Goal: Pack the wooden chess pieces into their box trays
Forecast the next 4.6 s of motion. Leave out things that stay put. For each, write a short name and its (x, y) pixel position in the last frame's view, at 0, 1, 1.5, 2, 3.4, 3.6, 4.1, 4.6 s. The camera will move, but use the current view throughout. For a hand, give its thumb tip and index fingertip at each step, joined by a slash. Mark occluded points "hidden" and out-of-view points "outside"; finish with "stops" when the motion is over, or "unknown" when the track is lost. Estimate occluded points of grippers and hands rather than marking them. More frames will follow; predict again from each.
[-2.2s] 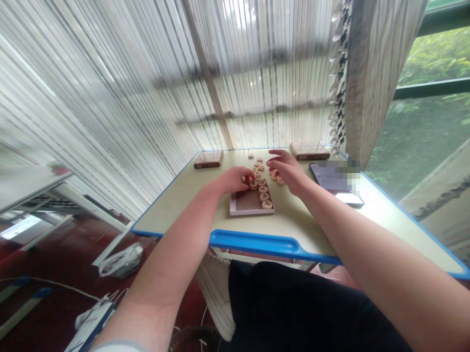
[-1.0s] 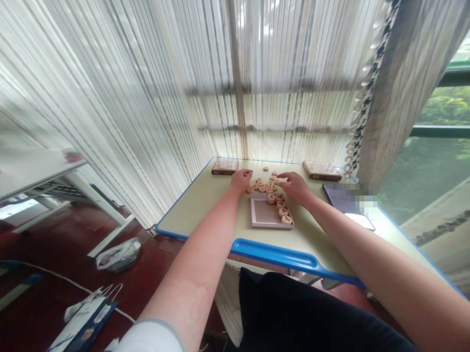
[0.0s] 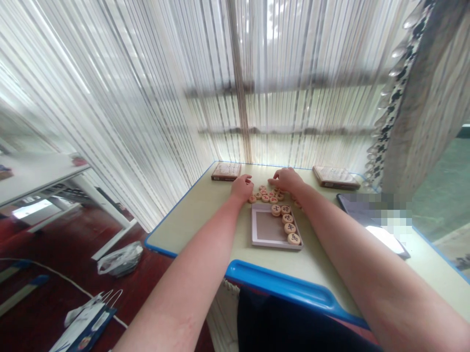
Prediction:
round wooden chess piece: (271, 182) (267, 184) (261, 176) (278, 199) (270, 226) (271, 224) (276, 220) (279, 219)
left hand: (250, 183)/(251, 178) (250, 184)/(253, 181) (251, 184)/(254, 179) (247, 184)/(251, 177) (261, 214)/(262, 212) (269, 228)/(266, 223) (277, 225)/(271, 220) (281, 225)/(273, 220)
right hand: (268, 181)/(275, 180) (270, 185)/(269, 183) (260, 176)/(261, 176) (279, 201)/(280, 199) (281, 210)/(277, 203) (296, 193)/(291, 182) (289, 195)/(286, 190) (286, 190)/(279, 196)

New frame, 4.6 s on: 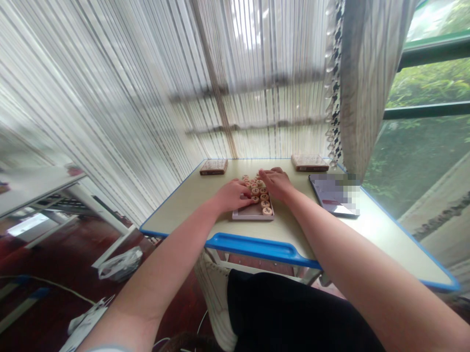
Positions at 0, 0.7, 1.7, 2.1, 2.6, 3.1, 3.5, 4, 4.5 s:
round wooden chess piece: hidden hidden hidden hidden (268, 185) (264, 181) (256, 195) stops
left hand: (256, 202)/(251, 201) (255, 202)/(253, 201) (256, 202)/(256, 199) (256, 202)/(255, 199) (256, 202)/(255, 200) (252, 194)/(251, 186) (244, 187)/(246, 179) (243, 188)/(245, 182) (242, 187)/(243, 185)
right hand: (260, 174)/(257, 181) (269, 183)/(267, 186) (270, 185)/(268, 184) (269, 184)/(269, 183) (268, 184)/(270, 183) (264, 181)/(266, 180) (258, 198)/(256, 195) stops

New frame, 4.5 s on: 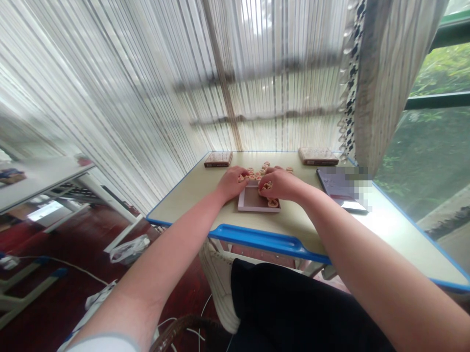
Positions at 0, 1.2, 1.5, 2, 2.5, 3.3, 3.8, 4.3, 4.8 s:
round wooden chess piece: hidden hidden hidden hidden hidden (238, 176) (247, 176) (250, 192) (254, 196)
left hand: (247, 179)/(248, 177) (246, 177)/(248, 177) (245, 178)/(247, 178) (244, 170)/(246, 170) (242, 170)/(246, 176) (242, 175)/(239, 174) (248, 175)/(250, 171) (250, 188)/(250, 190) (252, 196)/(253, 195)
right hand: (262, 192)/(260, 190) (263, 191)/(261, 191) (269, 196)/(265, 197) (268, 185)/(264, 186) (276, 174)/(271, 171) (275, 174)/(272, 168) (281, 169)/(277, 164) (291, 165)/(290, 158) (295, 159)/(293, 151)

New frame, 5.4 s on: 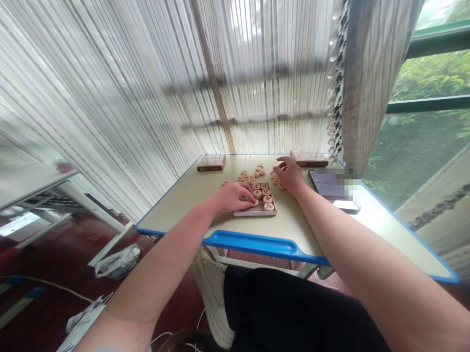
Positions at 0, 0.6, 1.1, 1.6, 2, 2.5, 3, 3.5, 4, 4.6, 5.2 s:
round wooden chess piece: hidden hidden hidden hidden hidden hidden (270, 179) (275, 174) (256, 198) stops
left hand: (254, 205)/(258, 205) (257, 205)/(260, 205) (258, 205)/(260, 204) (243, 177)/(244, 173) (237, 171)/(245, 168) (235, 177)/(241, 176) (236, 175)/(238, 175) (236, 169)/(240, 163) (236, 169)/(240, 165) (237, 171)/(240, 168) (237, 172)/(240, 170)
right hand: (275, 167)/(276, 160) (275, 167)/(276, 160) (274, 163)/(276, 161) (275, 163)/(274, 162) (272, 165)/(270, 165) (261, 169)/(256, 173) (270, 177)/(267, 181) (271, 179)/(268, 175) (258, 202)/(254, 196) (258, 204)/(252, 199) (258, 203)/(256, 201)

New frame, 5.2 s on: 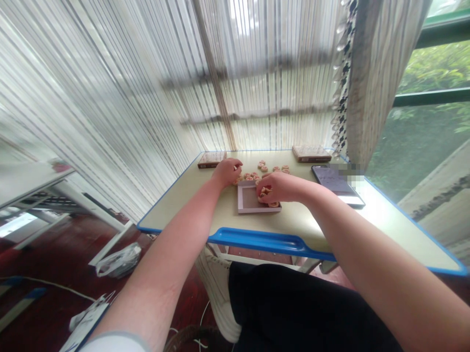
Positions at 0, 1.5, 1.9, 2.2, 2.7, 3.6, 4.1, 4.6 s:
round wooden chess piece: (237, 168) (247, 170) (254, 171) (257, 172) (252, 195) (254, 204) (258, 203) (262, 203)
left hand: (240, 168)/(243, 166) (248, 173)/(248, 164) (254, 171)/(252, 164) (256, 173)/(254, 165) (238, 168)/(237, 167) (241, 165)/(241, 167) (242, 167)/(241, 168) (243, 169)/(243, 170)
right hand: (263, 199)/(260, 198) (263, 181)/(258, 174) (257, 177)/(256, 169) (257, 175)/(257, 169) (258, 197)/(252, 192) (260, 196)/(250, 204) (263, 197)/(255, 205) (266, 196)/(258, 206)

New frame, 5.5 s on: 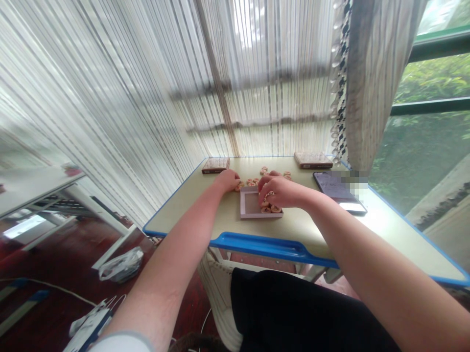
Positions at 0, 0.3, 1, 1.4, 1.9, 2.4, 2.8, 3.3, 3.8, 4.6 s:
round wooden chess piece: (238, 184) (240, 184) (257, 177) (259, 179) (266, 196) (265, 203) (265, 208) stops
left hand: (238, 181)/(239, 182) (243, 184)/(240, 185) (255, 180)/(255, 174) (256, 179)/(258, 175) (250, 170)/(250, 169) (251, 171)/(251, 172) (244, 168)/(245, 170) (232, 187)/(234, 183) (239, 189)/(241, 183) (243, 179)/(251, 180)
right hand: (267, 197)/(259, 205) (269, 180)/(259, 183) (260, 182)/(254, 173) (260, 182)/(258, 178) (268, 203)/(263, 199) (271, 211)/(268, 208) (270, 206)/(266, 203) (280, 182)/(282, 178) (282, 178)/(280, 175) (286, 176)/(283, 171)

